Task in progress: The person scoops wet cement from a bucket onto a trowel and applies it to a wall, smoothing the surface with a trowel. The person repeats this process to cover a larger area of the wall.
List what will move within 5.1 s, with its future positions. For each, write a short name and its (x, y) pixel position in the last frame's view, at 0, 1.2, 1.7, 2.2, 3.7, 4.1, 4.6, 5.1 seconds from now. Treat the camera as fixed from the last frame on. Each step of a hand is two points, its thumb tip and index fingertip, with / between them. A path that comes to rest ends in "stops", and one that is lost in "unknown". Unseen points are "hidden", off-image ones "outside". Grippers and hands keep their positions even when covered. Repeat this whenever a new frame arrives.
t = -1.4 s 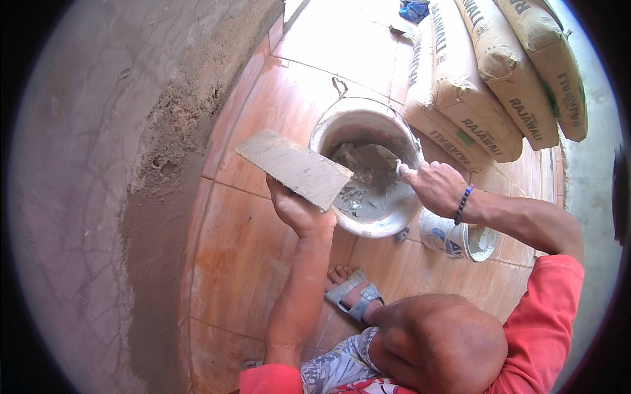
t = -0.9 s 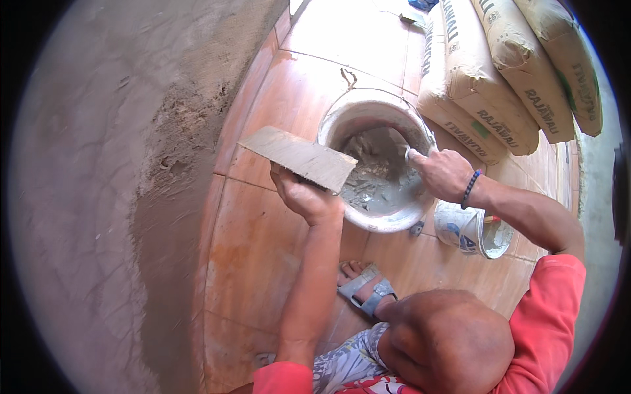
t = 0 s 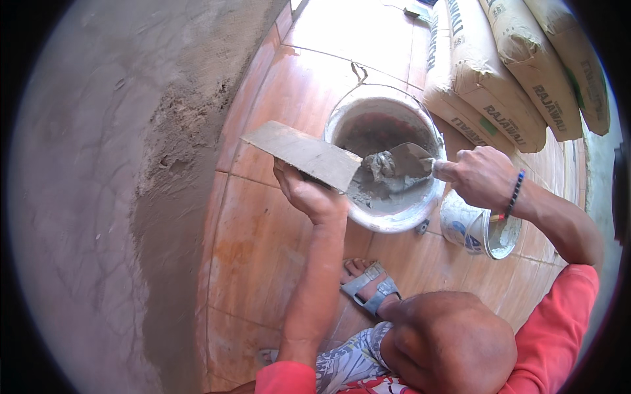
rectangular plastering float with wooden handle: (302, 156) (291, 154) (297, 173) (305, 182) (309, 183) (309, 181) (314, 182) (313, 185)
yellow paintbrush with red tip: (496, 219) (496, 219) (488, 227) (507, 237) (505, 221) (517, 225) (422, 182) (505, 237)
left hand: (281, 158)/(290, 146) (274, 157)/(287, 138) (282, 179)/(293, 159) (285, 187)/(295, 168) (289, 189)/(300, 170) (288, 184)/(298, 166) (291, 186)/(301, 169) (294, 189)/(301, 171)
right hand: (457, 178)/(444, 173) (522, 194)/(519, 188) (501, 227)/(503, 227) (519, 258)/(514, 260) (508, 231)/(512, 226) (526, 251)/(521, 249) (452, 216)/(451, 205) (518, 245)/(520, 232)

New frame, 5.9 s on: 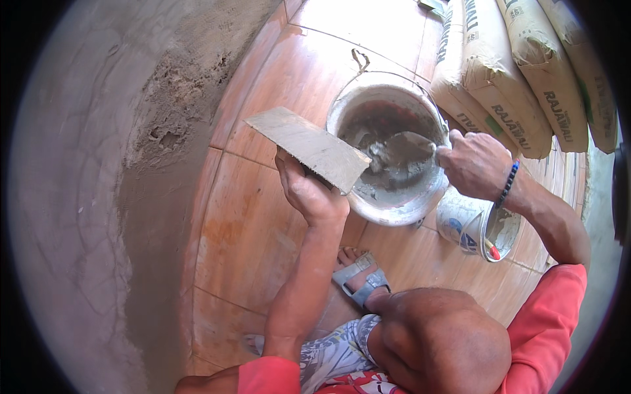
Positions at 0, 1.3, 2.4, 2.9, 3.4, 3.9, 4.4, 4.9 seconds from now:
rectangular plastering float with wooden handle: (309, 149) (282, 153) (365, 155) (371, 129) (370, 137) (367, 118) (333, 147) (297, 121)
pointed trowel with wooden handle: (428, 151) (406, 166) (439, 145) (478, 130) (428, 164) (420, 193) (423, 142) (432, 188)
left hand: (287, 150)/(297, 135) (279, 158)/(279, 141) (342, 157)/(364, 131) (374, 155)/(356, 128) (384, 179)/(374, 151) (383, 163)/(368, 129) (368, 175)/(308, 131) (295, 159)/(245, 119)
right hand: (455, 163)/(456, 161) (439, 184)/(432, 176) (446, 216)/(446, 183) (454, 198)/(474, 170) (414, 186)/(440, 171) (409, 207)/(432, 200) (475, 226)/(438, 225) (451, 221)/(452, 228)

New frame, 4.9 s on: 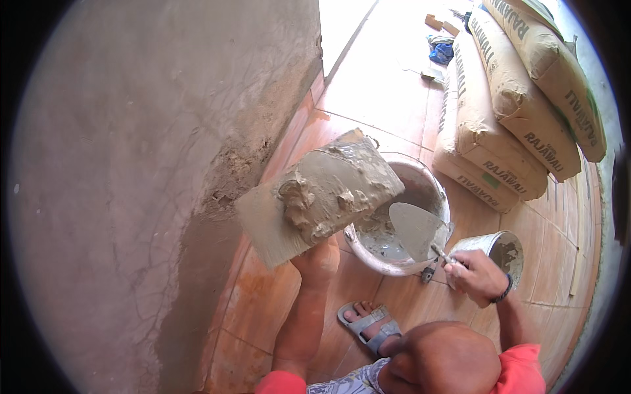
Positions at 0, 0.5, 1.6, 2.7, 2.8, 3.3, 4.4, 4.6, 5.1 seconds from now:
rectangular plastering float with wooden handle: (319, 197) (340, 217) (340, 244) (264, 190) (258, 190) (245, 205) (214, 195) (277, 207) (267, 189)
pointed trowel with wooden handle: (432, 244) (459, 240) stops
large white cement bucket with wire handle: (396, 215) (394, 214) (437, 215) stops
left hand: (318, 223)/(284, 194) (341, 243)/(325, 210) (309, 246)/(323, 216) outside outside outside/(183, 392) outside/(190, 389) outside/(188, 385) outside/(194, 391)
right hand: (445, 267)/(449, 274) (437, 198)/(432, 183) (361, 242)/(333, 241) (265, 190)/(268, 182) (260, 189)/(266, 180) (252, 221)/(248, 198) (222, 221)/(221, 196) (282, 216)/(266, 205) (274, 191)/(269, 179)

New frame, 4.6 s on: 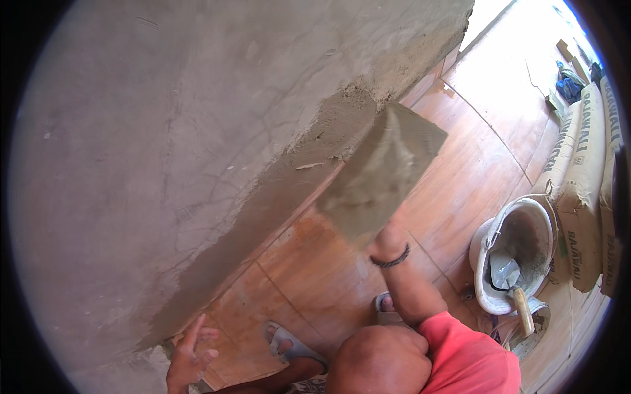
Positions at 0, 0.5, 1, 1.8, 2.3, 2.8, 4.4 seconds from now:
rectangular plastering float with wooden handle: (382, 174) (370, 145) (338, 157) (373, 103) (401, 145) (380, 107) (415, 123)
left hand: (217, 355)/(199, 316) (218, 358)/(201, 322) (167, 342)/(137, 317) (71, 304)/(44, 304) (71, 302)/(45, 301) unknown
right hand: (384, 189)/(369, 166) (377, 150)/(374, 134) (365, 189)/(335, 153) (377, 107)/(382, 103) (410, 148)/(402, 135) (394, 108)/(389, 99) (427, 125)/(419, 115)

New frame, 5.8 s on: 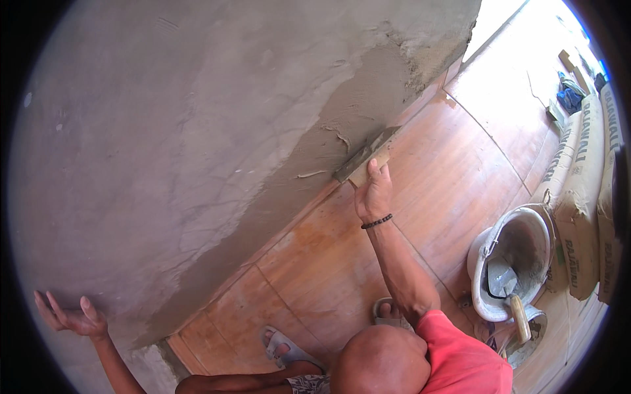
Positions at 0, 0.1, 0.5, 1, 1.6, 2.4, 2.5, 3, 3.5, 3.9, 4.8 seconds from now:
rectangular plastering float with wooden handle: (367, 157) (366, 147) (252, 187) (356, 186) (353, 190) (216, 216) (212, 278) (374, 151) (212, 236) (423, 137) (484, 84)
right hand: (375, 159)/(373, 146) (374, 151)/(373, 139) (293, 216)/(300, 157) (364, 192)/(363, 176) (351, 208)/(353, 185) (240, 254)/(248, 206) (249, 284)/(247, 232) (381, 158)/(382, 145) (250, 250)/(251, 198) (432, 143)/(422, 131) (493, 94)/(482, 75)

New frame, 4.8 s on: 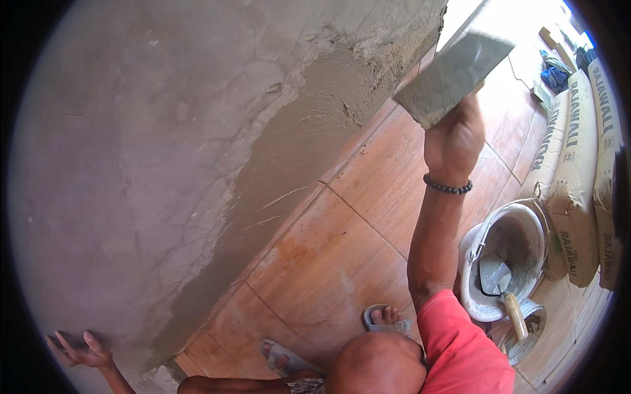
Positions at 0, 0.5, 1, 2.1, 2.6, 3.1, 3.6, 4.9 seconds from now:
rectangular plastering float with wooden handle: (454, 79) (383, 101) (277, 107) (282, 198) (411, 66) (221, 104) (356, 82) (305, 155)
right hand: (463, 90)/(451, 68) (394, 99)/(389, 91) (326, 139)/(349, 79) (298, 224)/(298, 159) (428, 73)/(422, 56) (304, 125)/(329, 56) (361, 101)/(375, 64) (317, 181)/(327, 148)

